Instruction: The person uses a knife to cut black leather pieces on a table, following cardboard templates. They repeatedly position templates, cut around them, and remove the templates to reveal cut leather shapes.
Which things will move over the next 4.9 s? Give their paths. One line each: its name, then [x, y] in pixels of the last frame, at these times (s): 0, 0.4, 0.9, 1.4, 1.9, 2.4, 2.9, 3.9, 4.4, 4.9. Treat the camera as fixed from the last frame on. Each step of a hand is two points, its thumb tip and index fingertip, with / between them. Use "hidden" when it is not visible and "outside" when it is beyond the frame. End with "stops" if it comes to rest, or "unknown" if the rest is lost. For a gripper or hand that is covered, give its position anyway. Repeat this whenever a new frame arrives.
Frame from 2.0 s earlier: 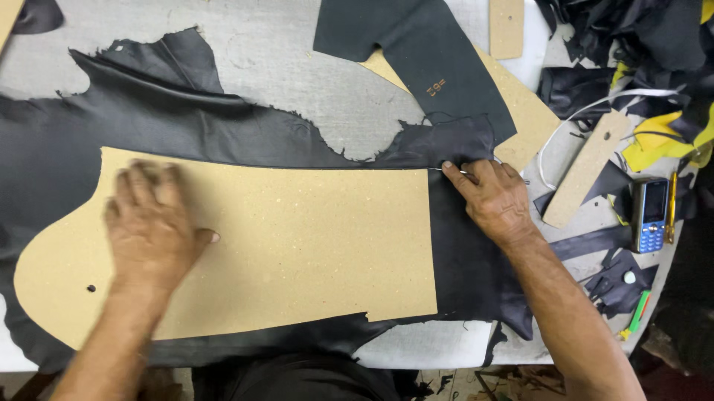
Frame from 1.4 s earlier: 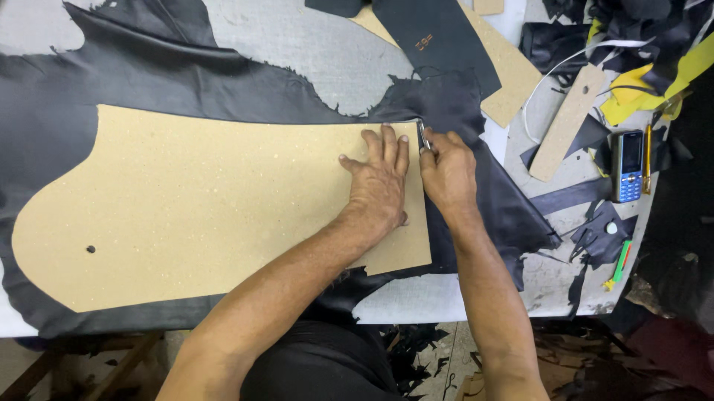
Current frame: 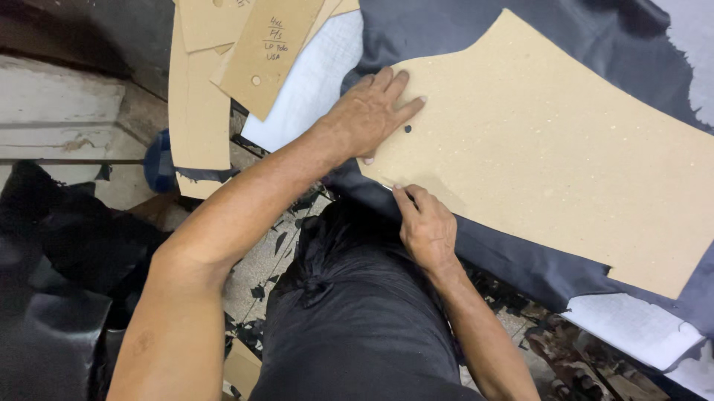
small metal knife: [393, 188] [380, 185] [486, 231] [596, 269] [600, 290] [595, 321] [608, 283] [597, 177] [393, 125] [394, 129]
left hand: [364, 157]/[425, 97] [381, 126]/[445, 103] [489, 169]/[493, 161] [511, 211]/[569, 211] [510, 206]/[571, 213] [552, 225]/[575, 211] [608, 260]/[666, 236] [484, 134]/[466, 77] [476, 118]/[446, 74] [488, 114]/[471, 76]
right hand: [408, 209]/[395, 186] [399, 212]/[388, 180] [502, 261]/[493, 231] [626, 282]/[604, 262] [606, 304]/[602, 288] [604, 348]/[598, 325] [617, 301]/[615, 282] [596, 190]/[595, 169] [389, 144]/[366, 130] [403, 155]/[378, 142]

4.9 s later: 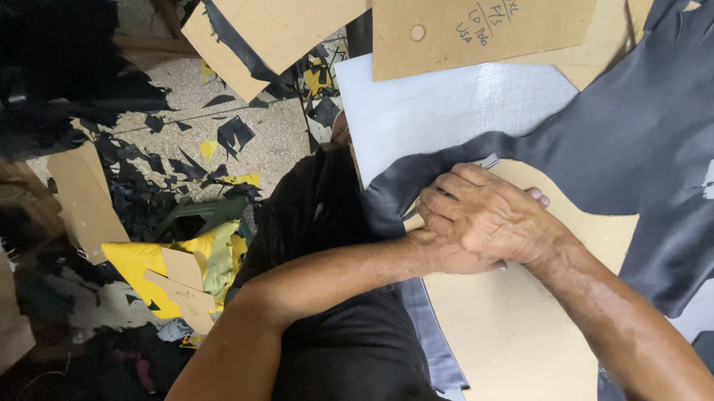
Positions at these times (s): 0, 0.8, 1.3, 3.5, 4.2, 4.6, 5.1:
small metal knife: [452, 184] [553, 159] [549, 203] [459, 347] [475, 394] [470, 324] [476, 303]
large sleeve-shaped cardboard template: [519, 295] [519, 295] [519, 295] outside outside stops
sleeve-shaped black leather piece: hidden hidden hidden [491, 244] [508, 292] [540, 337] outside
left hand: [522, 253]/[547, 213] [497, 266]/[520, 225] [492, 266]/[518, 218] outside [484, 180]/[483, 158] [505, 276]/[508, 246] [526, 291]/[531, 272]
right hand: [435, 213]/[426, 176] [513, 182]/[507, 150] [558, 236]/[569, 203] [457, 347]/[467, 348] [471, 383]/[467, 394] [468, 325]/[469, 326] [475, 305]/[498, 292]

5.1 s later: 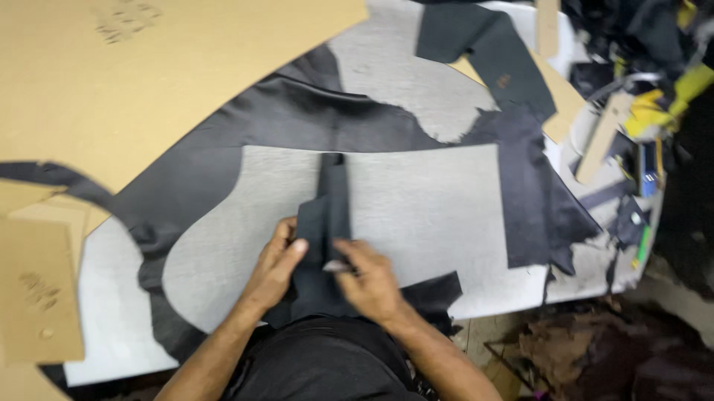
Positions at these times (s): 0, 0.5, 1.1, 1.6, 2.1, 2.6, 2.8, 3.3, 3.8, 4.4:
small metal knife: [337, 265] [475, 267] [498, 257] [413, 249] [441, 185] [470, 117] [470, 116] [475, 191] [491, 179] [502, 174]
large ragged black leather hide: [329, 120] [329, 120] [423, 125] [311, 195] [337, 210] [363, 201] [374, 196] [369, 195] [385, 197] [383, 198]
sleeve-shaped black leather piece: [320, 245] [184, 19] stops
left hand: [307, 239]/[310, 216] [177, 67]/[171, 54] [464, 129]/[453, 123] [256, 264]/[244, 262] [377, 248]/[370, 248] [438, 260]/[434, 207] [442, 219]/[431, 163] [446, 242]/[434, 188] [348, 241]/[319, 199] [286, 234]/[277, 236]
right hand: [338, 267]/[334, 240] [476, 265]/[484, 252] [506, 257]/[510, 246] [426, 245]/[418, 232] [471, 145]/[467, 150] [461, 119]/[468, 119] [460, 112]/[468, 113] [478, 197]/[487, 198] [492, 182]/[496, 179] [498, 171]/[501, 172]

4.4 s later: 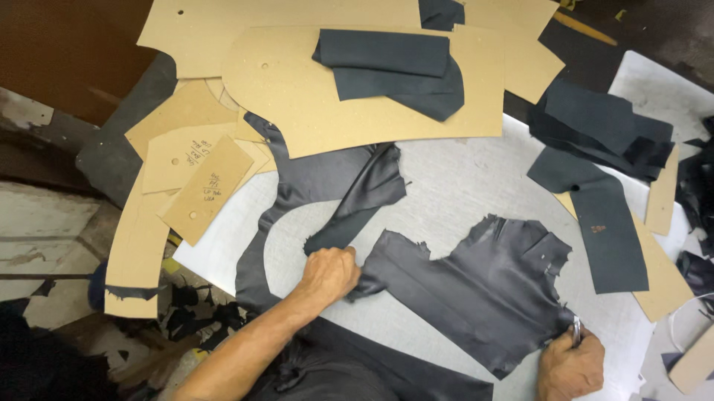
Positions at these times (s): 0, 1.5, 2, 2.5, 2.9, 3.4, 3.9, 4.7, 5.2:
small metal knife: [577, 331] hidden [582, 355] [586, 349] outside outside [553, 326] [558, 343] [557, 353]
large sleeve-shaped cardboard template: [363, 91] outside hidden hidden hidden hidden hidden hidden hidden
large ragged black leather hide: [446, 284] [437, 270] [436, 291] [428, 289] [462, 309] [422, 288] [457, 289] [457, 289] [471, 272]
sleeve-shaped black leather piece: [390, 69] outside hidden hidden hidden hidden hidden hidden hidden
long rectangular cardboard template: hidden [359, 89] [389, 128] [429, 180] [411, 360] [547, 376] [463, 297] [447, 297] [448, 296]
left hand: [354, 264]/[346, 261] [363, 4]/outside unknown

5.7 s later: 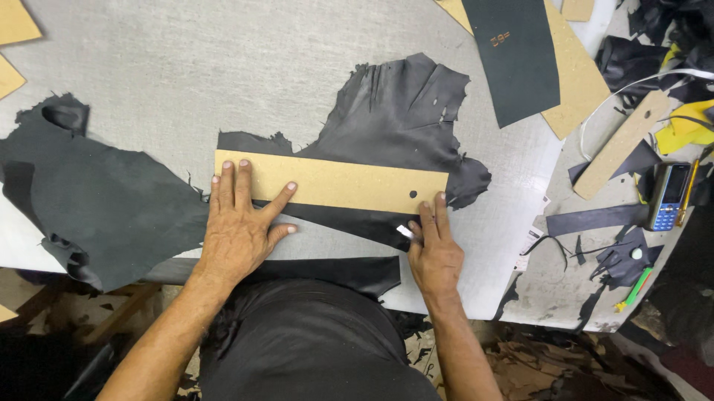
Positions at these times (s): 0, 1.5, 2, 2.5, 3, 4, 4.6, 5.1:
small metal knife: [406, 233] [431, 216] [410, 219] [430, 214] [276, 140] [490, 187] [442, 237] [456, 159]
left hand: [297, 231]/[294, 185] [324, 230]/[311, 173] [319, 229]/[306, 176] [325, 230]/[309, 173] [333, 226]/[319, 176] [331, 235]/[320, 182] [414, 212]/[435, 175] [300, 165]/[312, 165]
right hand: [425, 225]/[429, 198] [431, 204]/[442, 185] [425, 212]/[430, 195] [424, 211]/[438, 192] [307, 153]/[283, 132] [489, 199]/[491, 184] [449, 249]/[448, 227] [458, 185]/[457, 177]

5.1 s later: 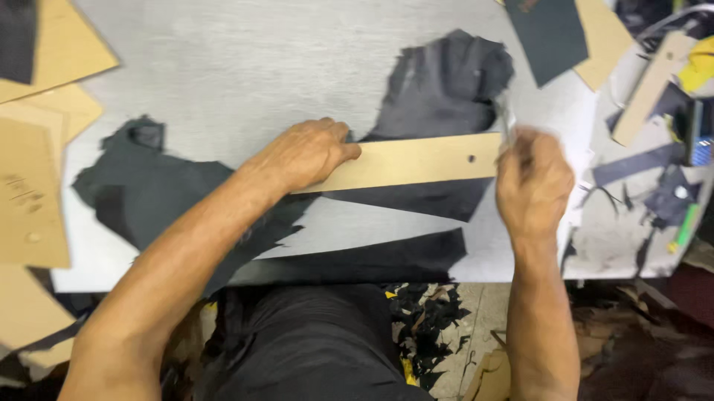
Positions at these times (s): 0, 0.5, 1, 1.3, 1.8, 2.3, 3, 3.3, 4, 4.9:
small metal knife: [505, 123] [305, 178] [323, 208] [322, 199] [480, 179] [487, 172] [524, 165] [527, 158] [541, 173] [545, 143]
long rectangular cardboard template: [390, 163] [390, 163] [390, 163] [390, 163] [390, 163] [355, 59] [279, 20] [274, 29] stops
rectangular black leather strip: hidden hidden hidden hidden hidden hidden outside outside [387, 201] [410, 155]
left hand: [351, 156]/[360, 155] [365, 157]/[355, 149] [321, 167]/[377, 153] [311, 175]/[377, 154] [284, 167]/[354, 158] [244, 127]/[257, 106] [202, 92]/[193, 74] outside [333, 193]/[338, 180] [312, 164]/[288, 161]
right hand: [511, 147]/[509, 139] [307, 178]/[309, 167] [342, 221]/[334, 209] [333, 204]/[319, 191] [503, 181]/[483, 174] [474, 177]/[489, 172] [504, 138]/[525, 139] [524, 150]/[547, 149] [426, 209]/[422, 200] [534, 166]/[537, 153]

